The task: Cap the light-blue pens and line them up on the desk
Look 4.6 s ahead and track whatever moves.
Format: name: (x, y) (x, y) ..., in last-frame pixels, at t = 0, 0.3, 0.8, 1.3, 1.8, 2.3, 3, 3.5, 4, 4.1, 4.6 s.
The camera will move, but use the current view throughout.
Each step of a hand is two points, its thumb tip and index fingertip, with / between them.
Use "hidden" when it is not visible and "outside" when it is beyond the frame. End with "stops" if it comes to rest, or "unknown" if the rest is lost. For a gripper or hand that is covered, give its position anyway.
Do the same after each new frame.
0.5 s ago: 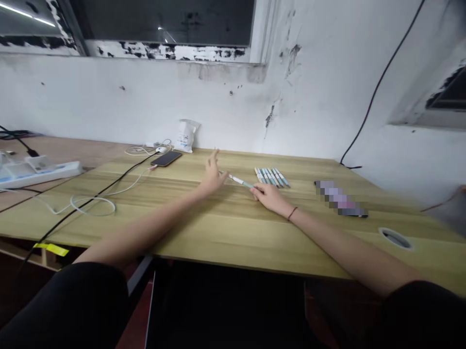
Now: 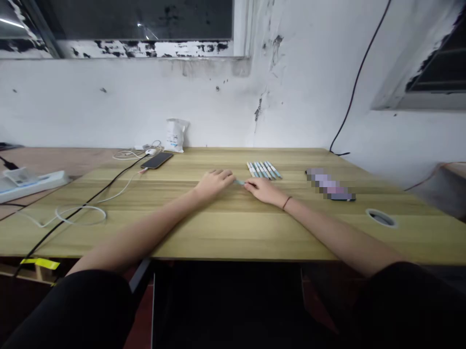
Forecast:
light-blue pen: (240, 181) (237, 184) (238, 185) (236, 184) (238, 182) (237, 184) (239, 183) (237, 189) stops
left hand: (229, 183)/(234, 182) (231, 185)/(231, 184) (232, 187)/(233, 186) (232, 185)/(233, 181) (228, 180)/(232, 179) (228, 188)/(232, 184) (231, 186)/(232, 186) (237, 192)/(240, 186) (241, 191)/(236, 194) (240, 189)/(237, 193) (240, 191)/(240, 186)

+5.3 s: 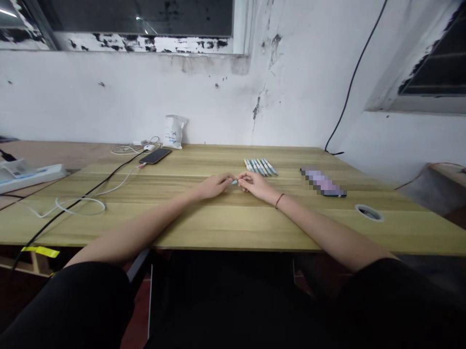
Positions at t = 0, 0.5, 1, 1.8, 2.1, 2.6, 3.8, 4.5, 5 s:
light-blue pen: (232, 182) (232, 182) (231, 181) (231, 182) (231, 180) (228, 179) (219, 186) stops

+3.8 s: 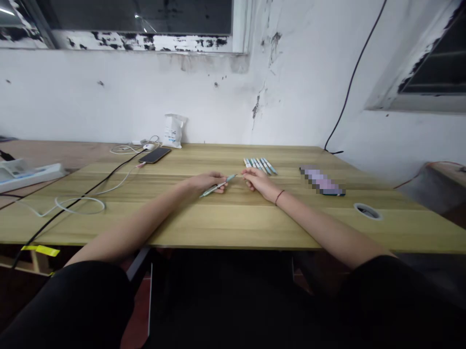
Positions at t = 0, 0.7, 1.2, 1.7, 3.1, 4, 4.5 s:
light-blue pen: (218, 185) (218, 185) (219, 184) (219, 184) (221, 185) (220, 186) (232, 180)
right hand: (243, 177)/(242, 174) (244, 177)/(241, 175) (243, 177)/(241, 175) (243, 177)/(241, 176) (239, 180)/(238, 178) (239, 180)/(237, 178) (240, 173)/(242, 186)

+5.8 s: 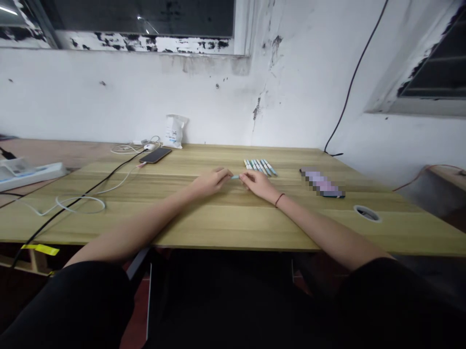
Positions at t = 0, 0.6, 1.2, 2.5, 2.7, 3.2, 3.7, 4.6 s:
light-blue pen: (233, 177) (233, 175) (233, 177) (273, 164) stops
left hand: (230, 177)/(233, 178) (228, 177)/(232, 175) (226, 181)/(228, 180) (224, 181)/(224, 178) (224, 181)/(224, 178) (224, 181)/(224, 178) (231, 185)/(230, 186) (234, 186)/(231, 189)
right hand: (239, 176)/(240, 181) (242, 175)/(239, 173) (243, 175)/(243, 180) (281, 171)/(281, 175) (278, 172)/(280, 176) (277, 172)/(280, 176) (241, 184)/(244, 189) (235, 187)/(240, 194)

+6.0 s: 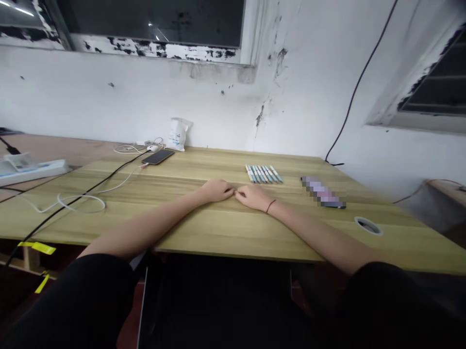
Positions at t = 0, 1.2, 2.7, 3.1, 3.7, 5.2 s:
bunch of light-blue pens: (262, 174) (257, 175) (221, 184) (215, 185) (215, 189) (201, 175)
light-blue pen: hidden hidden hidden hidden (228, 185) (250, 194)
left hand: (235, 191)/(235, 192) (236, 192)/(230, 195) (218, 172)/(216, 178) (214, 172)/(213, 171) (223, 180)/(224, 171) (214, 182)/(214, 178)
right hand: (236, 192)/(241, 200) (249, 174)/(257, 173) (218, 177)/(218, 177) unknown

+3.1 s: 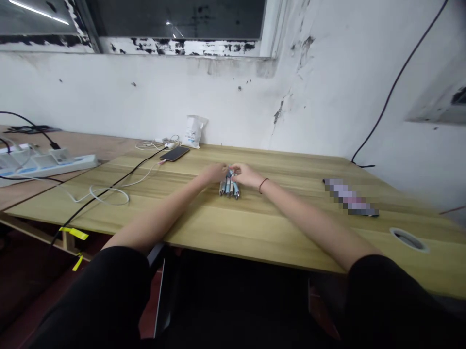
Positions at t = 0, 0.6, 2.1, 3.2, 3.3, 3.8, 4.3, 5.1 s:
bunch of light-blue pens: (230, 183) (230, 187) (217, 173) (209, 176) stops
light-blue pen: hidden (243, 184) (266, 193) (248, 187) (255, 184) stops
left hand: (229, 169)/(228, 169) (238, 178)/(238, 169) (229, 180)/(228, 176) (235, 174)/(238, 161) (248, 182)/(252, 175) (245, 181)/(246, 178) (248, 185)/(249, 183) (249, 187)/(252, 184)

